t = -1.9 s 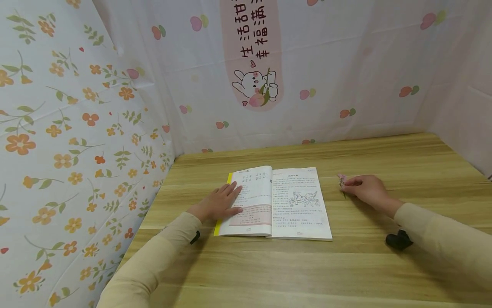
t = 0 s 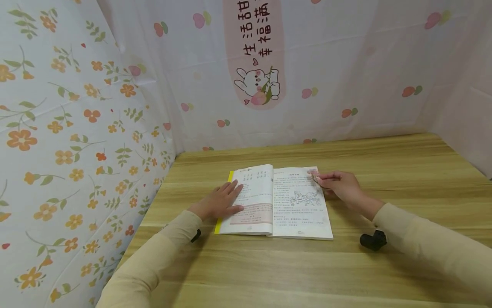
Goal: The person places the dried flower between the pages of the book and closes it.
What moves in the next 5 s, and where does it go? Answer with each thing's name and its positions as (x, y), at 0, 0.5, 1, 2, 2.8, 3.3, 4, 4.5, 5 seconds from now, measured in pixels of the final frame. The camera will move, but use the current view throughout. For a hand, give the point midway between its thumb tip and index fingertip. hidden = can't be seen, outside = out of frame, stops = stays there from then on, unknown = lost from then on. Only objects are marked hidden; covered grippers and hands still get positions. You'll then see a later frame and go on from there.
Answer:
dried pink flower: (316, 176) (290, 184) (281, 189) (278, 192) (278, 192) (278, 192) (278, 192) (278, 192) hidden
book with yellow cover: (274, 202) (274, 202) (274, 202) (274, 202) (274, 202) (274, 201) (274, 199) (279, 197) (291, 199)
right hand: (322, 180) (294, 187) (284, 192) (300, 195) (317, 212) stops

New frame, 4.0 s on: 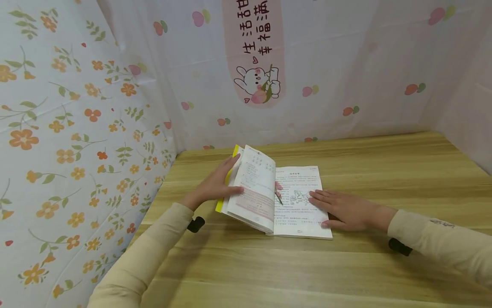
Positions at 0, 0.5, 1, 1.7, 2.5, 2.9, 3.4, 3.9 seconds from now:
book with yellow cover: (274, 198) (279, 196) (291, 198) (297, 193) (297, 194) (298, 196) stops
left hand: (245, 173) (265, 165) (303, 167) (326, 174) (296, 201) (289, 209) (290, 212) unknown
right hand: (319, 213) (319, 213) (319, 213) (329, 202) (321, 196) (321, 209) (321, 215) unknown

